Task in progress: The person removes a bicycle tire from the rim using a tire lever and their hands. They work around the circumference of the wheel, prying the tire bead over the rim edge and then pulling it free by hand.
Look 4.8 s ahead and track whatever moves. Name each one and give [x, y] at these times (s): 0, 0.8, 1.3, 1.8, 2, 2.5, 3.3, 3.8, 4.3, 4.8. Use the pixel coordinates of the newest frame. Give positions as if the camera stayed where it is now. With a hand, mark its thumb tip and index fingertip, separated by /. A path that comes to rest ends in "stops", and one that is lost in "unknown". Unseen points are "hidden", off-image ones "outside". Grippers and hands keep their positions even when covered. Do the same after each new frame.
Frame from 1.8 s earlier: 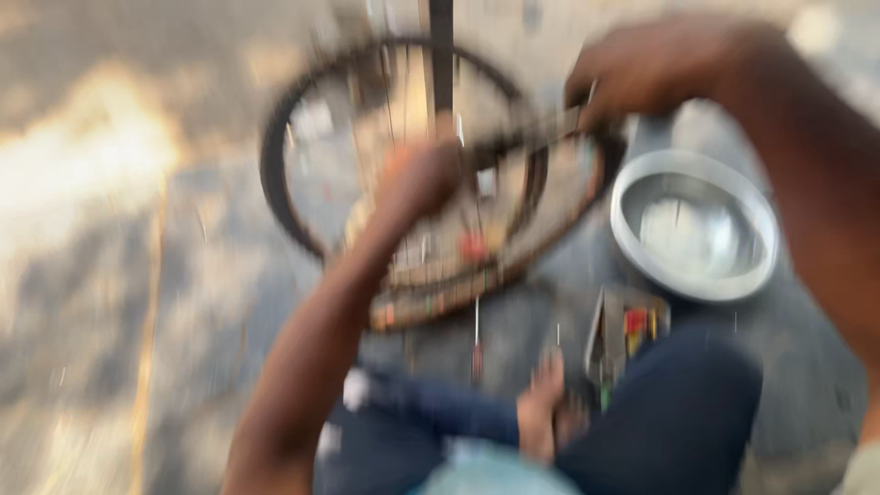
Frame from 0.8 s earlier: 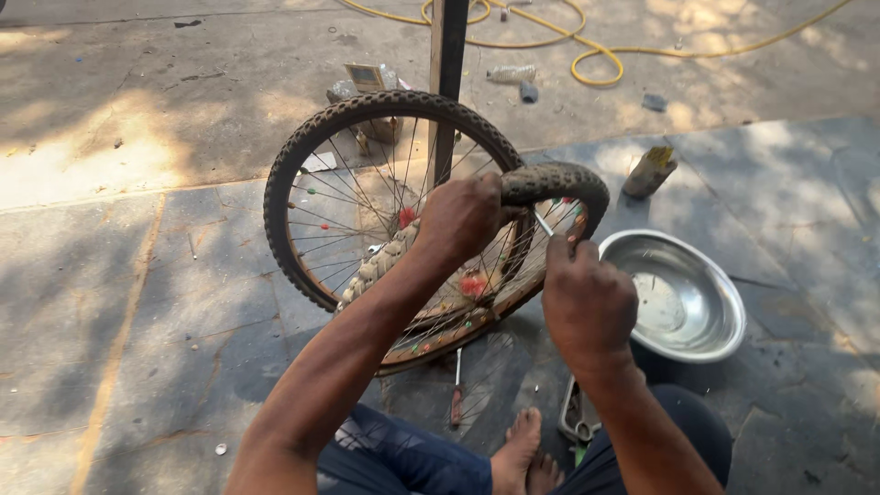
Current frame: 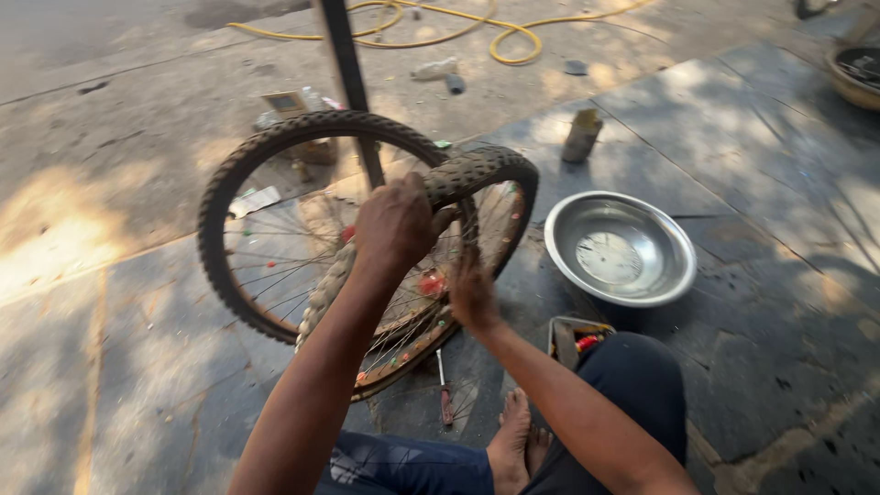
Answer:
bicycle wheel with knobby tire: [419, 272] [427, 271] [435, 268] [427, 256] [429, 257] [429, 278] [430, 274] [408, 281] [410, 265] [419, 277]
metal tire lever with red handle: [466, 254] [449, 260] [434, 287] [479, 251] [491, 235] [486, 200] [464, 296] [485, 296] [467, 209] [458, 205]
left hand: [452, 212]/[412, 192] [412, 236]/[382, 212] [430, 246]/[395, 208] [398, 253]/[351, 246] [406, 259]/[370, 251] [427, 266]/[394, 252] [409, 273]/[363, 233] [347, 271]/[309, 260] [367, 248]/[333, 226] [403, 255]/[373, 245]
right hand: [457, 268]/[463, 239] [432, 283]/[428, 284] [425, 332]/[414, 335] [497, 278]/[499, 260] [522, 256]/[519, 236] [508, 197]/[502, 192] [459, 309]/[464, 309] [494, 321]/[488, 302] [494, 231]/[491, 211] [480, 211]/[487, 204]

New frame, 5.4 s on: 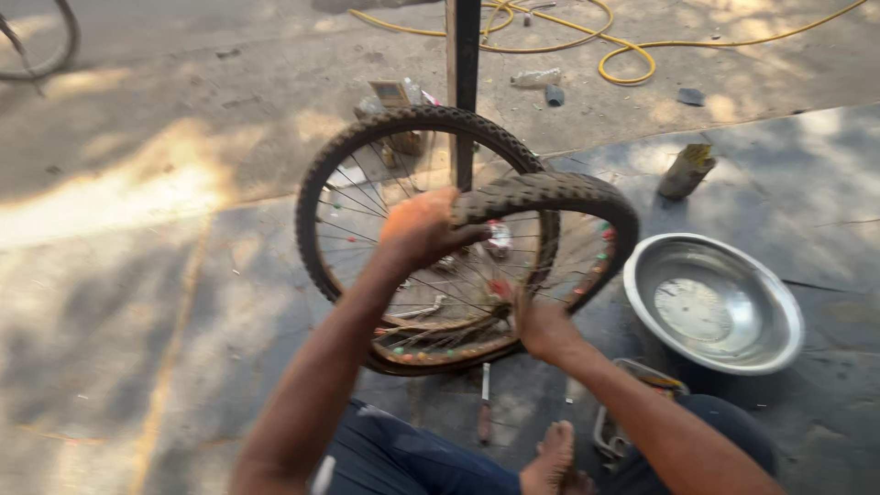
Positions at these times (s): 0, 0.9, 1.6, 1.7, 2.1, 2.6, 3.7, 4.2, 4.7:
bicycle wheel with knobby tire: [498, 272] [513, 278] [528, 275] [531, 278] [492, 280] [492, 257] [507, 259] [513, 265] [518, 273]
metal tire lever with red handle: [520, 292] [564, 239] [537, 278] [539, 286] [555, 282] [558, 246] [565, 224] [549, 256] [575, 278]
left hand: [488, 232]/[455, 204] [491, 269]/[465, 239] [456, 292]/[426, 236] [427, 310]/[398, 265] [440, 258]/[403, 249] [442, 221]/[416, 198] [503, 240]/[468, 209] [408, 260]/[388, 232] [496, 257]/[451, 230]
right hand: [509, 308]/[513, 302] [591, 249]/[594, 239] [555, 303]/[558, 295] [552, 305]/[557, 299] [537, 298]/[535, 306] [566, 268]/[568, 252] [568, 223]/[584, 214] [553, 288]/[563, 278] [547, 294]/[539, 293]

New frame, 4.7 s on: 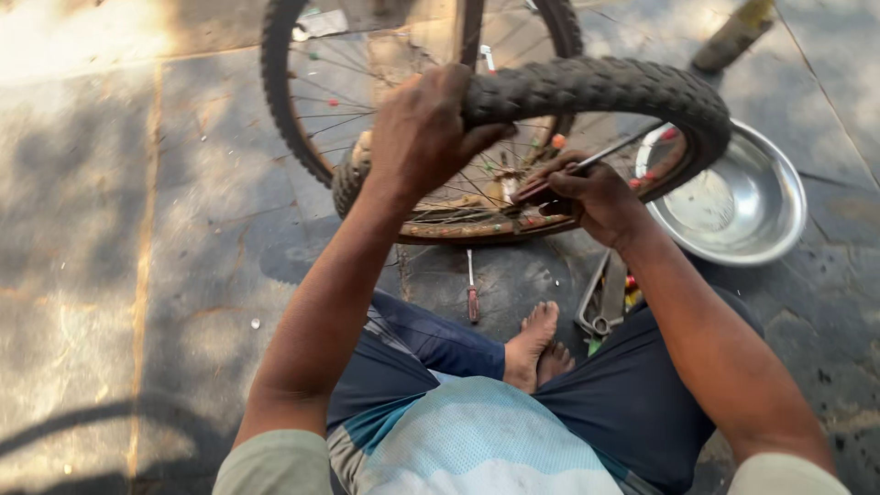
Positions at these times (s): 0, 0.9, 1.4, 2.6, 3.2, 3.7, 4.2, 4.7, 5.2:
bicycle wheel with knobby tire: [529, 151] [504, 142] [520, 141] [497, 148] [499, 158] [485, 142] [496, 145] [482, 145] [483, 151]
metal tire lever with red handle: [591, 161] [607, 85] [544, 146] [504, 209] [650, 99] [537, 168] [556, 204] [615, 94] [573, 78]
left hand: [506, 131]/[455, 93] [464, 126]/[425, 97] [496, 111]/[463, 44] [514, 97]/[464, 59] [497, 123]/[454, 91] [481, 98]/[449, 23] [371, 143]/[333, 97] [489, 109]/[452, 71] [478, 114]/[455, 90]
right hand: [557, 177]/[548, 176] [656, 96]/[637, 77] [552, 160]/[555, 141] [513, 247]/[508, 227] [677, 118]/[686, 92] [514, 221]/[536, 180] [567, 220]/[570, 199] [647, 109]/[652, 86] [609, 82]/[603, 62]

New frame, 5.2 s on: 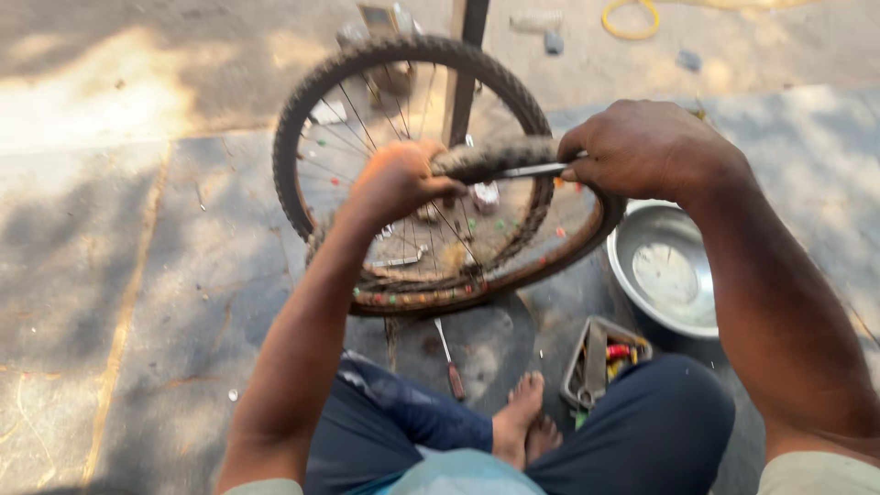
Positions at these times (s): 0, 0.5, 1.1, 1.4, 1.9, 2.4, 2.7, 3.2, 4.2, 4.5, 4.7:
bicycle wheel with knobby tire: [470, 227] [476, 226] [494, 225] [487, 226] [474, 235] [464, 231] [458, 232] [482, 245] [509, 234] [514, 239] [499, 246]
metal tire lever with red handle: [547, 169] [553, 199] [509, 231] [617, 193] [590, 231] [597, 213] [558, 205] [563, 187] [528, 235] [572, 223] [555, 235]
left hand: [466, 195]/[446, 175] [513, 173]/[483, 110] [473, 191]/[452, 149] [446, 204]/[426, 144] [428, 212]/[386, 181] [477, 164]/[439, 120] [435, 196]/[397, 162] [491, 226]/[452, 205] [531, 198]/[500, 155] [460, 241]/[429, 174] [412, 270]/[371, 234]
right hand: [577, 174]/[571, 158] [545, 220]/[555, 214] [499, 233]/[498, 233] [617, 213]/[626, 203] [589, 261]/[590, 259] [600, 244]/[597, 234] [578, 229]/[572, 206] [583, 189]/[587, 183] [512, 253]/[508, 252] [558, 237]/[567, 229] [548, 246]/[560, 236]

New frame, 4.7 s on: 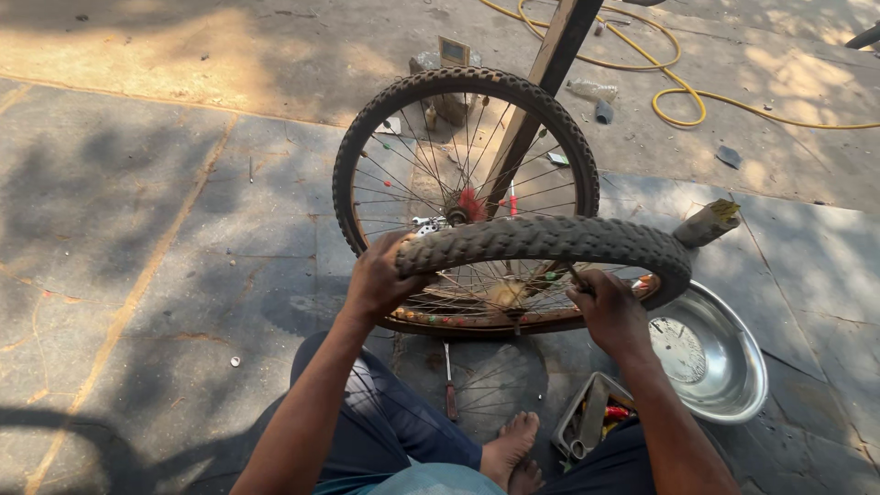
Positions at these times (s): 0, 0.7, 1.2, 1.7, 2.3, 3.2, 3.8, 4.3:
bicycle wheel with knobby tire: [529, 278] [520, 253] [518, 263] [524, 267] [526, 264] [514, 245] [517, 240] [515, 262]
metal tire lever with red handle: [580, 282] [502, 324] [575, 264] [619, 235] [542, 285] [466, 392] stops
left hand: [442, 280]/[412, 238] [525, 219]/[491, 174] [520, 236]/[479, 215] [533, 244]/[494, 223] [527, 221]/[516, 187] [461, 190]/[441, 170] [463, 206]/[432, 187] [609, 234]/[579, 188]
right hand: [573, 290]/[586, 284] [505, 347]/[507, 340] [602, 292]/[598, 272] [653, 241]/[655, 236] [541, 299]/[549, 285] [486, 356]/[485, 335] [552, 295]/[558, 286] [618, 293]/[592, 281]

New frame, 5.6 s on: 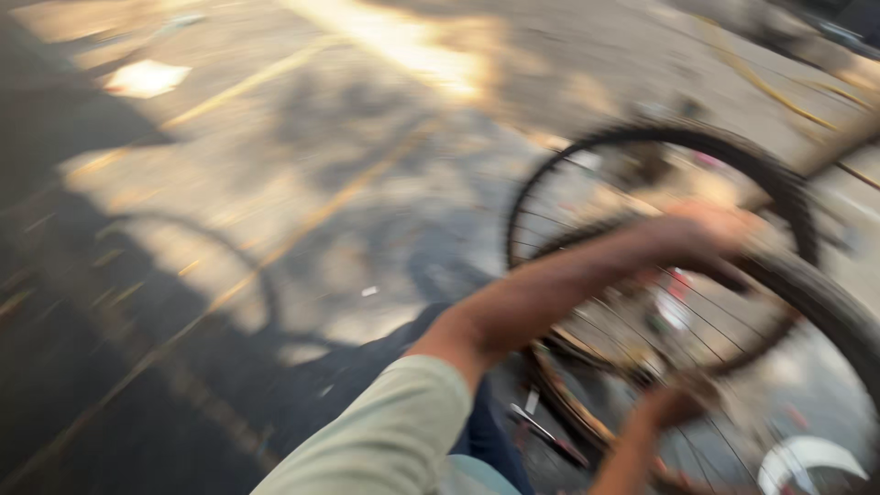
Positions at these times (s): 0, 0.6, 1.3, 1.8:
bicycle wheel with knobby tire: [715, 364] [677, 346] [630, 310] [626, 311]
left hand: [744, 293]/[743, 248] [702, 246]/[707, 234] [679, 217]/[677, 207] [658, 234]/[662, 212]
right hand: [706, 359]/[719, 357] [639, 330]/[706, 334] [608, 284]/[628, 267] [587, 285]/[619, 270]

